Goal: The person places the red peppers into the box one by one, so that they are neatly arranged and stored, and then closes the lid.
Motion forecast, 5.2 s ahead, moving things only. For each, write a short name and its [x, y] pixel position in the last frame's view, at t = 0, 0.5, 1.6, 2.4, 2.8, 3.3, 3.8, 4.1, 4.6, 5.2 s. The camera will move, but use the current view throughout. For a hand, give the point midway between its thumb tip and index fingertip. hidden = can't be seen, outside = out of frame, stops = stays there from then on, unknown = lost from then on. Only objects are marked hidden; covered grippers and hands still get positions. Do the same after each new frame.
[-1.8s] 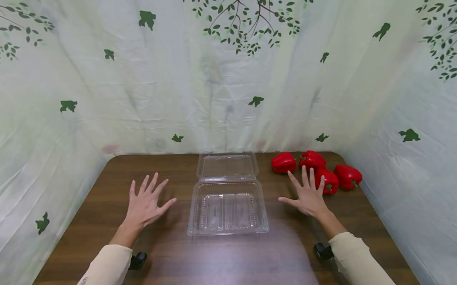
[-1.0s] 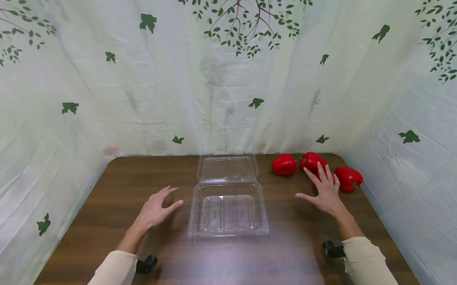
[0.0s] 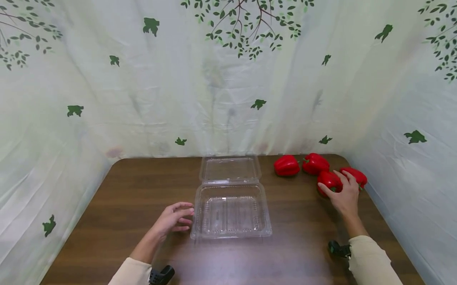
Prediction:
red bell pepper: [329, 184] [329, 184] [329, 183] [329, 184] [329, 184] [326, 184] [310, 181] [299, 180] [284, 181] [265, 187]
right hand: [320, 178] [320, 178] [321, 180] [322, 179] [324, 180] [321, 181] [306, 179] [295, 178] [280, 180] [262, 186]

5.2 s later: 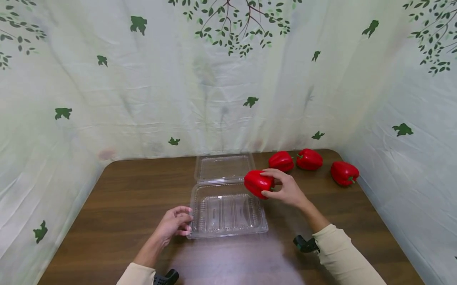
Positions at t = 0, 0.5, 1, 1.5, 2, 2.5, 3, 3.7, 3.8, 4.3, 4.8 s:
red bell pepper: [258, 184] [248, 189] [240, 194] [230, 202] [220, 215] [213, 219] [211, 220] stops
right hand: [256, 183] [245, 187] [236, 193] [226, 199] [216, 213] [209, 218] stops

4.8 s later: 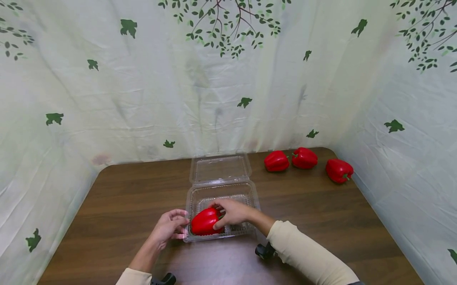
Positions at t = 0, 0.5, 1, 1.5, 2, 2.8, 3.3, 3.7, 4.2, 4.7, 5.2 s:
red bell pepper: [339, 171] [339, 171] [339, 171] [339, 171] [339, 171] [339, 171] [337, 170] [337, 170] [336, 172] [331, 171] [326, 166]
right hand: [204, 218] [204, 217] [209, 211] [235, 181] [281, 156] [325, 158] [331, 167] [331, 168] [332, 170] [327, 169] [323, 164]

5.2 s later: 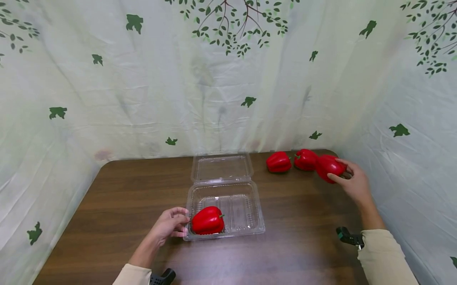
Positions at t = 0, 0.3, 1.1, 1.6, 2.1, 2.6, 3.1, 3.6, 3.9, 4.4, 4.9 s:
red bell pepper: [331, 169] [317, 169] [287, 175] [269, 183] [254, 192] [245, 199] [241, 206] [240, 211] [239, 211] [238, 215] [238, 217]
right hand: [326, 166] [313, 167] [284, 175] [267, 183] [253, 192] [242, 199] [236, 205] [234, 208] [233, 210] [232, 214] [232, 214]

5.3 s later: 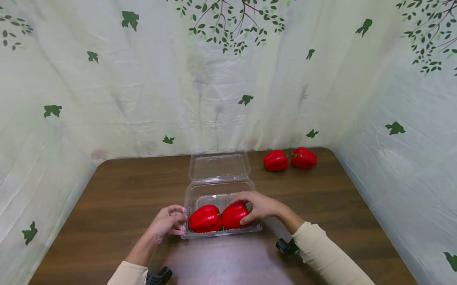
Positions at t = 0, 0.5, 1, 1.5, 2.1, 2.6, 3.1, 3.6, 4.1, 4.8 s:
red bell pepper: [276, 160] [276, 160] [276, 160] [276, 160] [276, 160] [276, 161] [273, 164] [272, 166] [270, 167] [262, 166]
right hand: [229, 213] [229, 210] [245, 182] [266, 158] [268, 155] [271, 158] [268, 161] [269, 164] [269, 164] [261, 164]

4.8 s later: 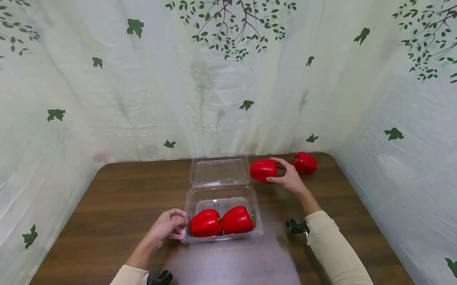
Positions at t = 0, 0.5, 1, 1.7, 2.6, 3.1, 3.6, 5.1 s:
red bell pepper: [264, 170] [251, 177] [238, 184] [224, 190] [212, 194] [206, 196] stops
right hand: [262, 168] [249, 174] [236, 181] [220, 186] [207, 191] [200, 194] stops

